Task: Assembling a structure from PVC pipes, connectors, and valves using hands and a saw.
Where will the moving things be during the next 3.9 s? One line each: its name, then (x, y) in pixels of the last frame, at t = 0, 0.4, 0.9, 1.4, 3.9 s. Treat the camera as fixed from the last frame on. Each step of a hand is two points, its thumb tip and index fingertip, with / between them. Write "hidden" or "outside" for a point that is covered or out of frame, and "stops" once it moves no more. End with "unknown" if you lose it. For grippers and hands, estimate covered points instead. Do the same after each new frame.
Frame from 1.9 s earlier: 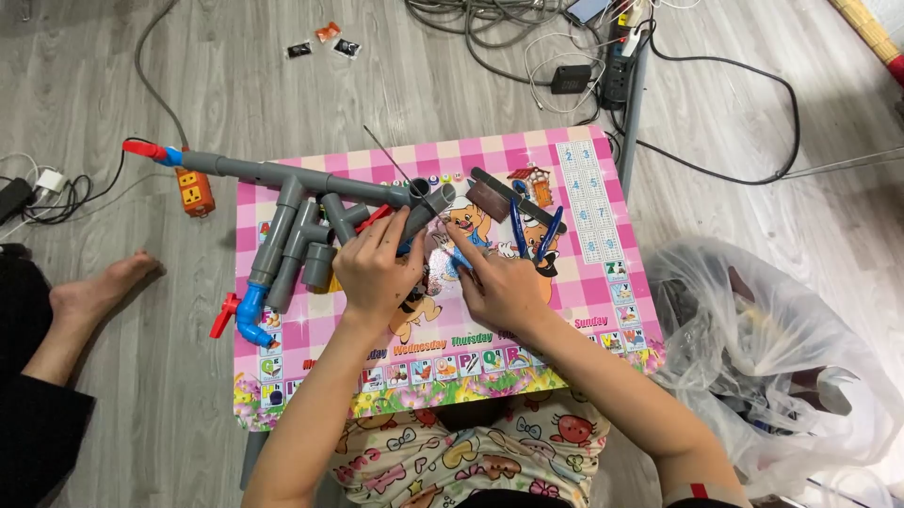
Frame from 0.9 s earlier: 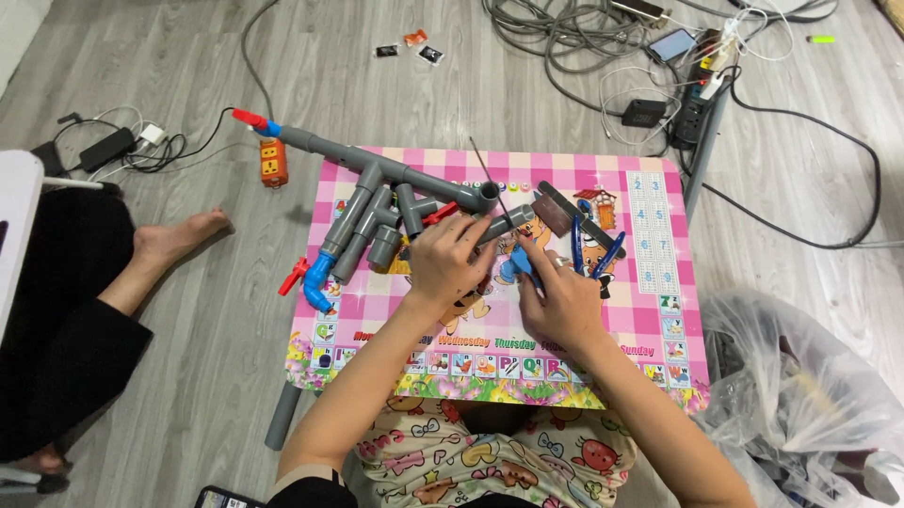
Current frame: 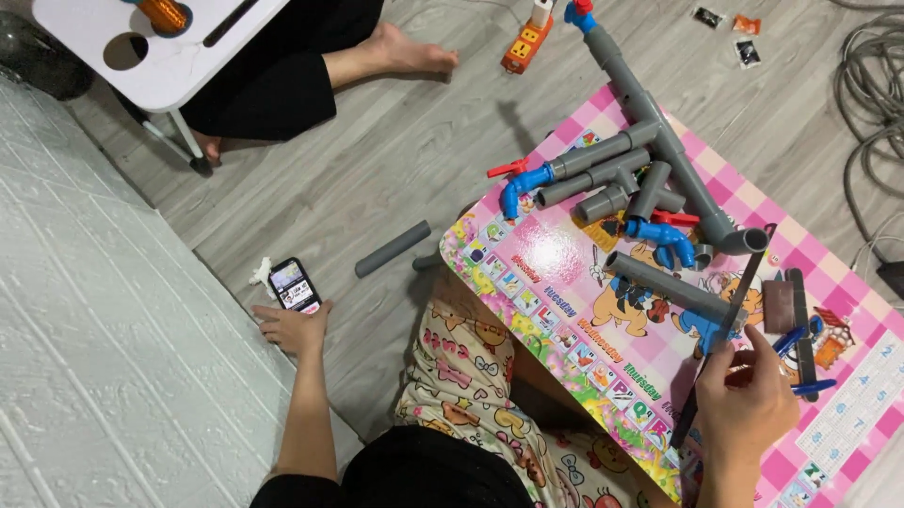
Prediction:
black smartphone: (294, 286) (298, 295) (301, 247) (411, 230) (304, 298)
left hand: (327, 304)/(252, 312) (331, 313)/(283, 312) (340, 264)/(267, 251) (444, 265)/(363, 230) (336, 303)/(278, 296)
right hand: (733, 345)/(752, 329) (734, 346)/(760, 327) (734, 346)/(755, 322) (732, 352)/(755, 326) (823, 404)/(840, 395)

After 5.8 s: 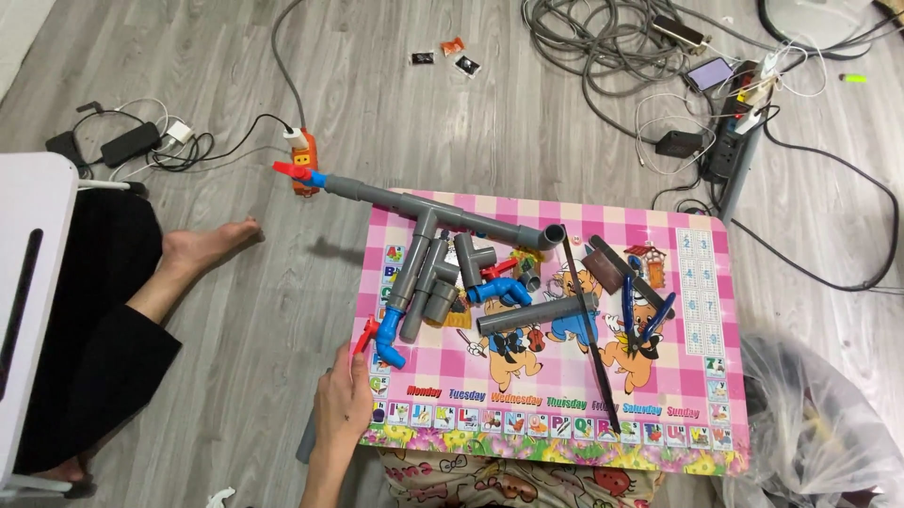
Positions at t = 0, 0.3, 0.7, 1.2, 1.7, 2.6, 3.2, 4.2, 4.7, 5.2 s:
short grey PVC pipe with angled end: (535, 313) (535, 313) (535, 313) (535, 313) (535, 313) (535, 313) (535, 313) (535, 313) (535, 313) (554, 324)
pink cartoon folding table: (548, 325) (546, 326) (549, 335) (554, 335) (545, 331) (532, 341) (525, 367) (531, 342) (539, 341) (539, 341)
left hand: (357, 355)/(361, 343) (357, 360)/(359, 349) (367, 372)/(352, 354) (372, 387)/(354, 370) (376, 397)/(351, 384) (367, 405)/(343, 386) (353, 404)/(342, 398) (413, 183)/(436, 168) (535, 291)/(551, 274) (565, 337)/(554, 314)

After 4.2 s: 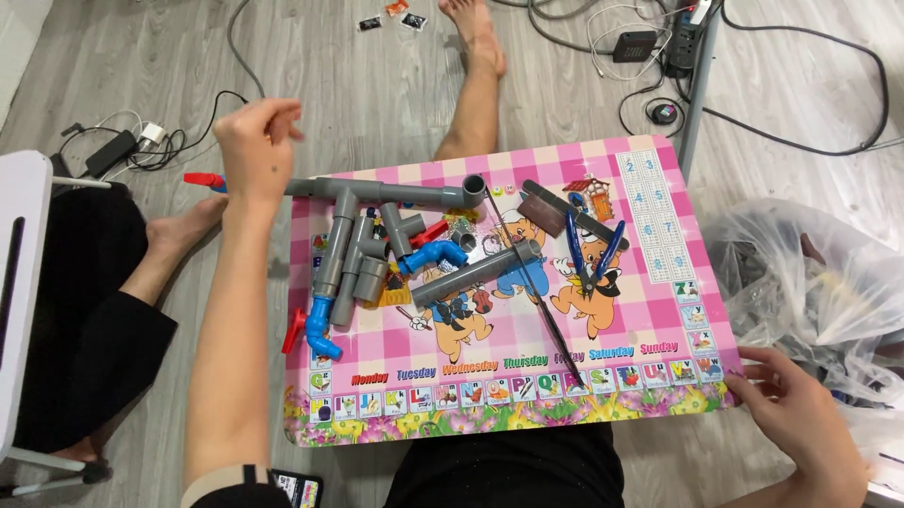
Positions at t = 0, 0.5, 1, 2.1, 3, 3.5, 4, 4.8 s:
small hand saw with black handle: (531, 285) (531, 285) (521, 278) (459, 223) (449, 220) (449, 215) (458, 204) (452, 219)
short grey PVC pipe with angled end: (475, 274) (475, 274) (481, 268) (426, 229) (408, 213) stops
left hand: (276, 138)/(295, 114) (432, 235)/(445, 212) (489, 280)/(475, 256) (425, 245)/(404, 222) (401, 227)/(384, 205) (410, 233)/(393, 209) stops
right hand: (736, 384)/(738, 358) (646, 339)/(660, 296) (543, 325)/(534, 276) (511, 286)/(484, 243) (501, 283)/(471, 243) (502, 289)/(471, 248) (514, 286)/(493, 241) (507, 291)/(484, 249)

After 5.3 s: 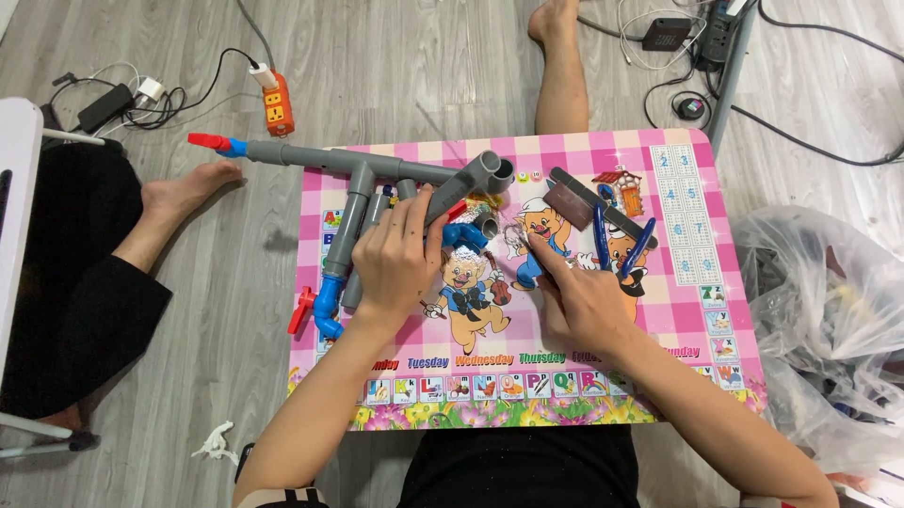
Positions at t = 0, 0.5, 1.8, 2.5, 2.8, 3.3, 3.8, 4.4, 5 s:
small hand saw with black handle: (487, 200) (490, 205) (488, 211) (482, 211) (492, 203) (484, 212) (479, 223) (521, 179) (493, 217)
right hand: (547, 277)/(529, 230) (549, 275)/(531, 232) (547, 277)/(526, 236) (544, 277)/(522, 235) (548, 273)/(528, 233) (543, 276)/(523, 237) (539, 282)/(519, 248) (559, 265)/(547, 225) (550, 276)/(532, 240)

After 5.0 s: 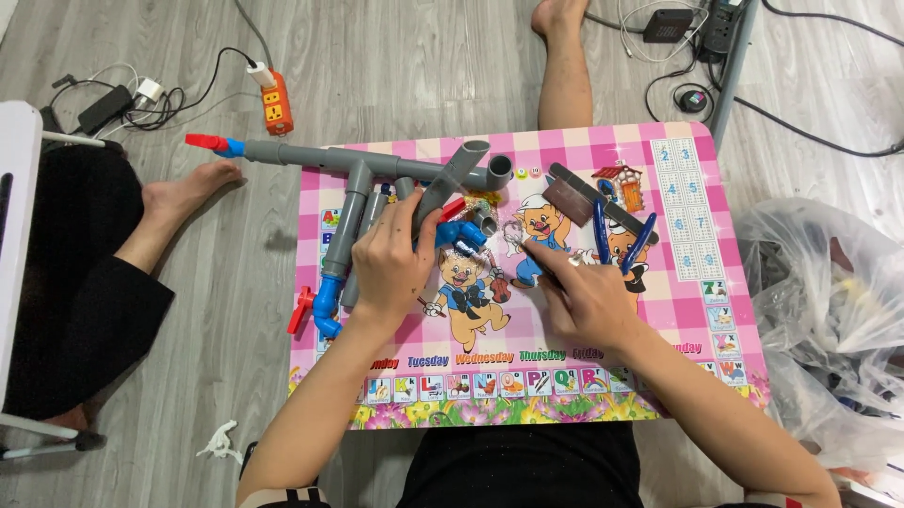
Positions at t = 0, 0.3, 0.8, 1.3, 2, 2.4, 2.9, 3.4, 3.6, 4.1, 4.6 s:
small hand saw with black handle: (487, 216) (520, 170) (516, 172) (503, 198) (503, 196) (532, 161) (518, 173) (505, 188) (500, 200) (513, 192) (521, 184)
right hand: (546, 275)/(526, 239) (562, 262)/(548, 222) (563, 259)/(549, 221) (556, 262)/(541, 227) (558, 260)/(542, 226) (575, 247)/(567, 213) (567, 256)/(556, 224) (560, 263)/(547, 232) (562, 258)/(545, 230) (565, 257)/(553, 230) (570, 254)/(558, 224)

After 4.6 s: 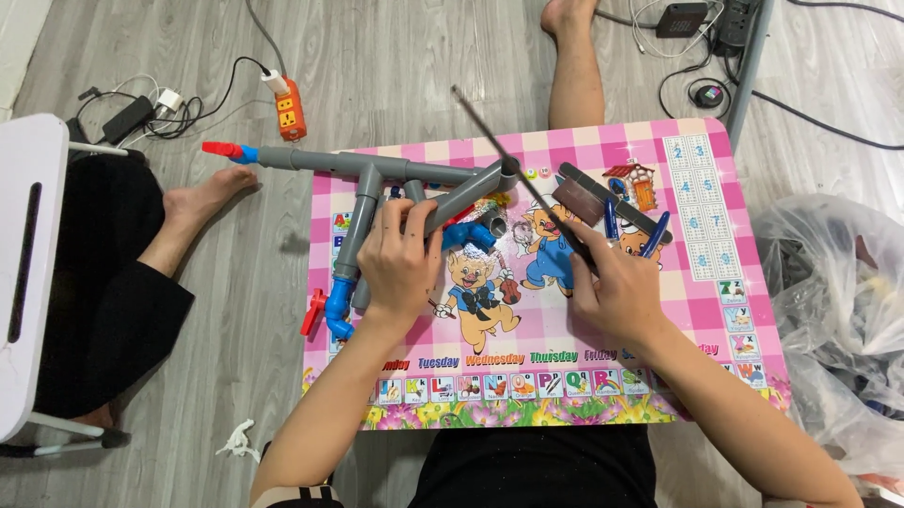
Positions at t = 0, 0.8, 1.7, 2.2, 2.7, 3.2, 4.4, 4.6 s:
small hand saw with black handle: (525, 185) (504, 208) (545, 166) (512, 196) (489, 213) (483, 214) (483, 243) (485, 242)
short grey PVC pipe with angled end: (452, 205) (455, 207) (527, 269) (522, 261) stops
left hand: (438, 216)/(433, 205) (443, 216)/(436, 202) (520, 273)/(517, 252) (491, 239)/(502, 237) (489, 235)/(489, 229) (484, 241)/(485, 237) (496, 243)/(487, 257) (492, 239)/(487, 252)
right hand: (577, 254)/(563, 224) (566, 266)/(552, 239) (581, 252)/(587, 215) (562, 260)/(559, 230) (556, 273)/(532, 262) (557, 276)/(531, 269) (555, 284)/(528, 296) (553, 282)/(528, 297)

